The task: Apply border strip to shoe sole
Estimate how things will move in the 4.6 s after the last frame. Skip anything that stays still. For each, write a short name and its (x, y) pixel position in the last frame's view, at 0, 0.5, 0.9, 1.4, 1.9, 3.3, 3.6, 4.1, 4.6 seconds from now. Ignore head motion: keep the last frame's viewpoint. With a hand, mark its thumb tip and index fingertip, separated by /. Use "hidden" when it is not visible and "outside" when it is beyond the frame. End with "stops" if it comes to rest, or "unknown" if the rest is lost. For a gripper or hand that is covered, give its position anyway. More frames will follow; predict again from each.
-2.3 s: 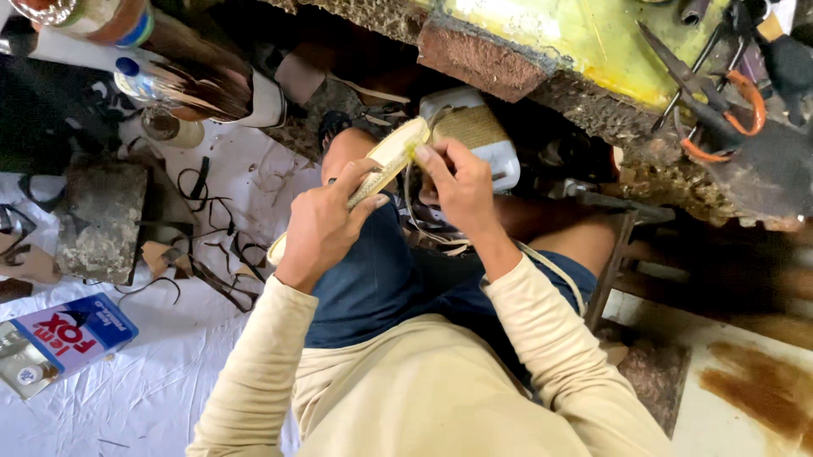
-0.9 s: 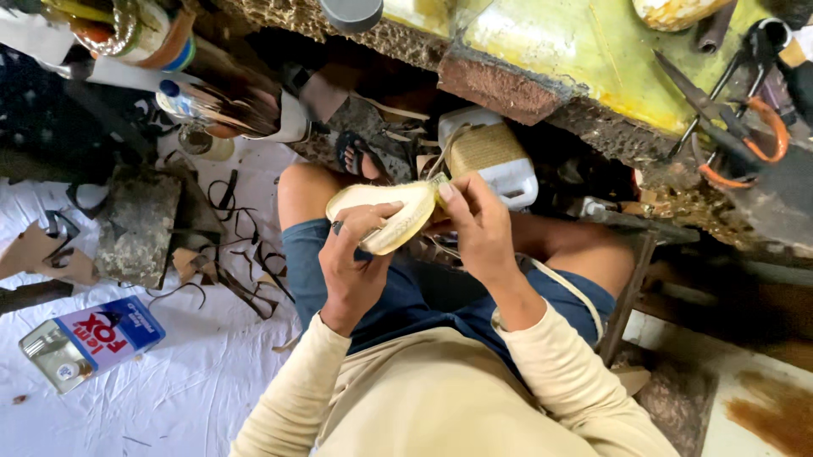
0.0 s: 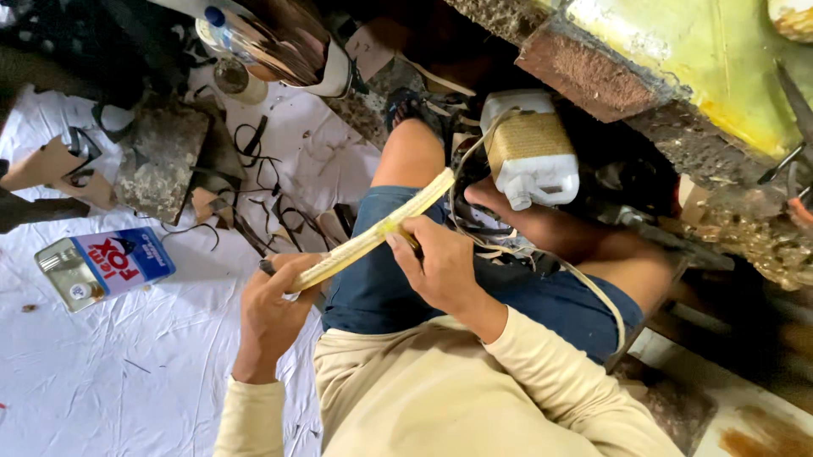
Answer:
cream shoe sole: (375, 235) (370, 228) (408, 178) (427, 199) (437, 199) (431, 240) (443, 266) (489, 223) (438, 185)
yellow lighter: (396, 232) (452, 189) (484, 170) (479, 112) (472, 206) hidden outside stops
left hand: (324, 275)/(325, 264) (331, 283)/(323, 256) (395, 211)/(381, 185) (418, 153)/(429, 143) (424, 155)/(440, 152) (450, 195)/(487, 181) (454, 270)/(488, 228) (417, 195)/(435, 185) (388, 166)/(359, 119)
right hand: (389, 236)/(401, 236) (459, 180)/(457, 199) (492, 151)/(477, 175) (488, 117)/(484, 107) (476, 211)/(476, 193) outside (509, 232)/(515, 202) (567, 259)/(549, 226) (491, 220)/(507, 200)

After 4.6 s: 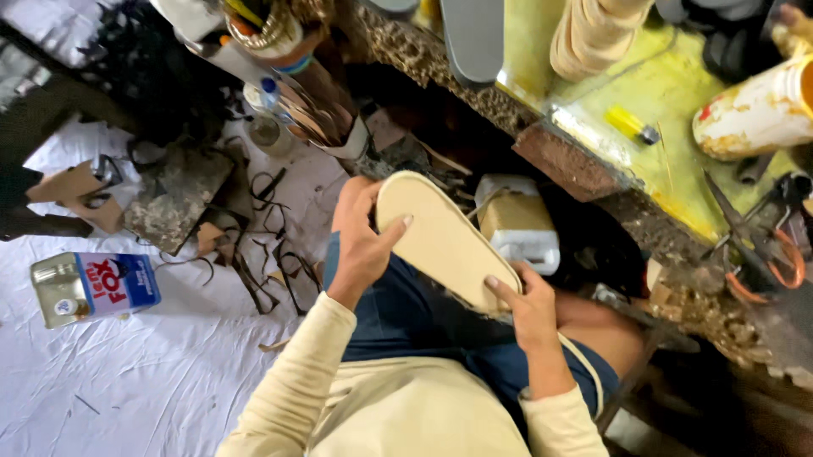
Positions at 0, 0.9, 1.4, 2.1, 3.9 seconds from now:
cream shoe sole: (445, 241) (463, 260) (469, 265) (471, 275) hidden
stack of cream soles: (594, 36) hidden hidden hidden outside
left hand: (408, 218)/(389, 180) (451, 215)/(440, 165) (458, 228)/(452, 178) (460, 229)/(451, 182) outside
right hand: (487, 279)/(501, 263) (492, 245)/(497, 220) (500, 246)/(502, 238) (519, 259)/(522, 231) unknown

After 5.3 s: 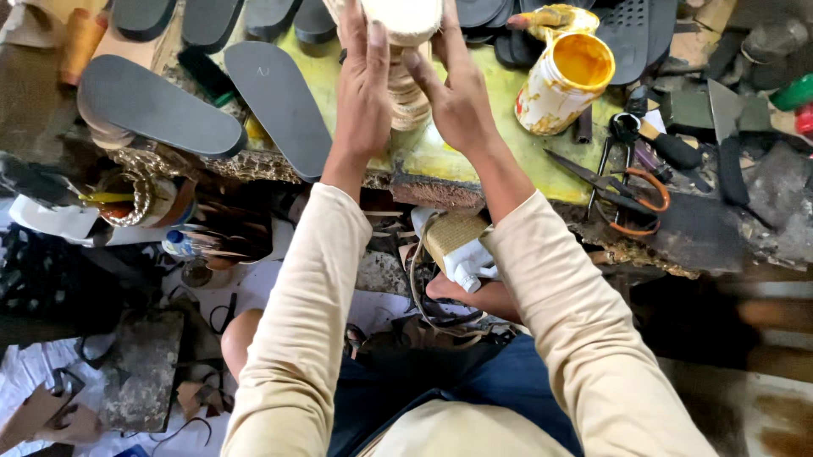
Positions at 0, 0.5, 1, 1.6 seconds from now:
stack of cream soles: (406, 83) (399, 80) (374, 72) (371, 119)
long cream border strip: (518, 329) (518, 329) (529, 332) (539, 336)
left hand: (376, 33)/outside (371, 119)/(312, 72) (374, 138)/(338, 80) (302, 314)/(296, 297)
right hand: (408, 50)/outside (476, 144)/(498, 96) (408, 142)/(419, 95) (543, 337)/(543, 320)

